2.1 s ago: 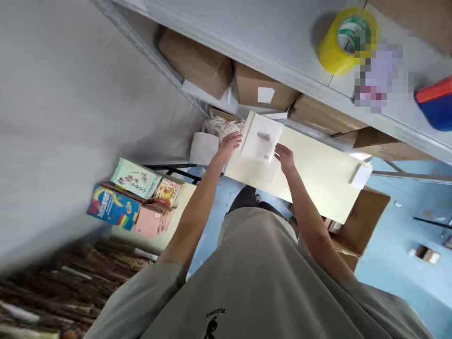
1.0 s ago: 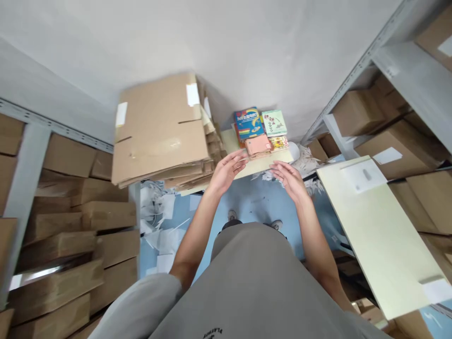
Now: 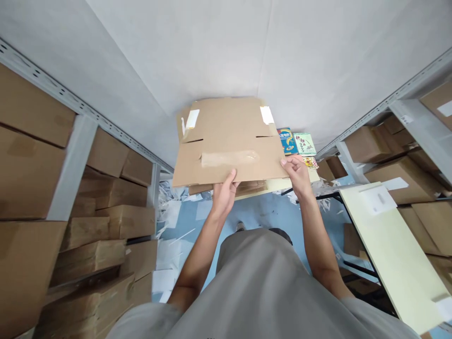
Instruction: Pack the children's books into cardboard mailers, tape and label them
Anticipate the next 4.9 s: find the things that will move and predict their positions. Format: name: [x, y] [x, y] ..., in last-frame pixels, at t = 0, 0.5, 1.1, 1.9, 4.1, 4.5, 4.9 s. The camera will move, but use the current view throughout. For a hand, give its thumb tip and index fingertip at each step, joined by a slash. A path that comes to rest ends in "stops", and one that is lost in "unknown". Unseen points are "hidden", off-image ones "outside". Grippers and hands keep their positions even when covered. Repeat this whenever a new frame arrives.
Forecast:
brown cardboard box: [230, 146] [311, 130] [405, 224] [439, 252] [451, 258] [440, 254] [446, 254]
left hand: [237, 168]/[233, 159] [308, 172]/[303, 172] [391, 203]/[370, 198] [410, 212]/[406, 208] outside/[446, 225] [443, 232]/[425, 222] [449, 225]/[428, 217]
right hand: [281, 159]/[282, 164] [351, 186]/[349, 186] outside/[450, 264] outside outside outside outside

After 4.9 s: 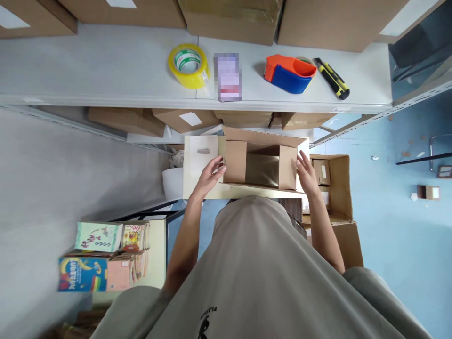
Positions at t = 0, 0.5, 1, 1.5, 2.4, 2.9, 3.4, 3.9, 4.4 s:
left hand: [225, 167]/[223, 156] [229, 174]/[228, 163] [233, 166]/[214, 131] [235, 163]/[219, 127] [232, 153]/[231, 151] [239, 153]/[236, 150] [237, 152]/[234, 151] [236, 150]/[235, 149] [235, 156]/[233, 156]
right hand: [298, 161]/[298, 148] [293, 180]/[291, 168] [289, 169]/[306, 135] [289, 167]/[306, 134] [291, 154]/[291, 152] [295, 149]/[292, 147] [294, 151]/[291, 149] [299, 150]/[294, 145] [294, 157]/[290, 153]

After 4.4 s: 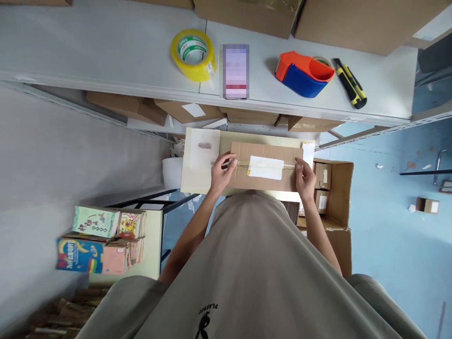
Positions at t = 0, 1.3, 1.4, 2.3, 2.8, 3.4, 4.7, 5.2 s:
brown cardboard box: [266, 168] [261, 163] [260, 162] [262, 162] [262, 162] [262, 162] [262, 162] [256, 162]
orange and blue tape dispenser: [304, 74] [304, 74] [304, 74] [304, 74] [287, 91] [252, 160] [228, 173] [241, 163]
left hand: [236, 158]/[235, 156] [239, 156]/[236, 153] [239, 156]/[236, 153] [272, 118]/[275, 108] [276, 130]/[277, 123] [248, 177]/[246, 176] [213, 161]/[225, 166] [216, 153]/[221, 158]
right hand: [298, 165]/[294, 160] [286, 162]/[285, 155] [285, 162]/[285, 155] [295, 108]/[307, 85] [285, 110]/[292, 102] [245, 171]/[252, 166] [227, 177]/[242, 179] [237, 165]/[262, 173]

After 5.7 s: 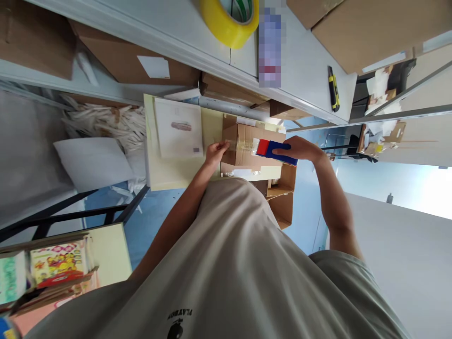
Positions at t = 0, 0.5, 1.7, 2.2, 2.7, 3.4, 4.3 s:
brown cardboard box: [250, 148] [250, 147] [258, 149] [253, 148] [248, 148] [249, 146] [295, 157]
orange and blue tape dispenser: [275, 151] [275, 152] [320, 152] [312, 148] [305, 145] hidden [323, 97]
left hand: [233, 141]/[227, 146] [232, 143]/[226, 142] [240, 144]/[233, 146] [236, 144]/[232, 145] [233, 143]/[229, 145] [232, 144]/[230, 145] [313, 121]/[319, 123]
right hand: [270, 153]/[286, 157] [268, 154]/[283, 158] [313, 152]/[323, 149] unknown

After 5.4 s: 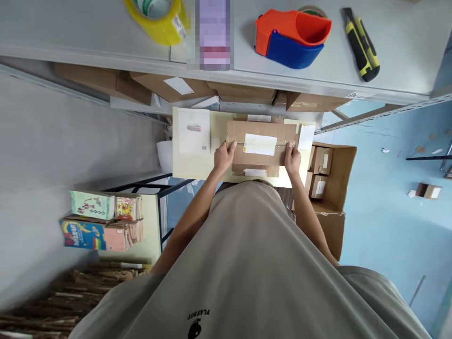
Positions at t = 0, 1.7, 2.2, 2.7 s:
left hand: [238, 141]/[232, 148] [212, 142]/[214, 132] [217, 146]/[218, 141] [228, 147]/[213, 122]
right hand: [291, 141]/[284, 148] [298, 152]/[294, 147] [281, 157]/[286, 163] unknown

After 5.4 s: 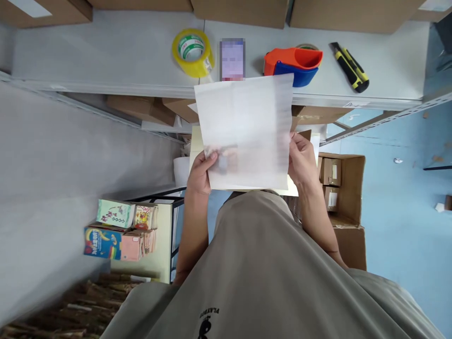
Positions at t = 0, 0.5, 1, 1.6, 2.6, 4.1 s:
brown cardboard box: [302, 137] [302, 137] [302, 137] [302, 137] [302, 137] [261, 142]
book in white sleeve: [246, 134] [258, 140] [281, 120] [272, 146] [257, 157] [261, 144]
left hand: [216, 151]/[220, 150] [239, 162]/[237, 154] [237, 133]/[227, 97] [257, 142]/[262, 137] [247, 151]/[253, 152] [241, 151]/[226, 121]
right hand: [291, 134]/[271, 133] [293, 145]/[295, 156] [291, 120]/[306, 126] [260, 138]/[274, 135] [259, 150]/[260, 152] [285, 158]/[301, 138]

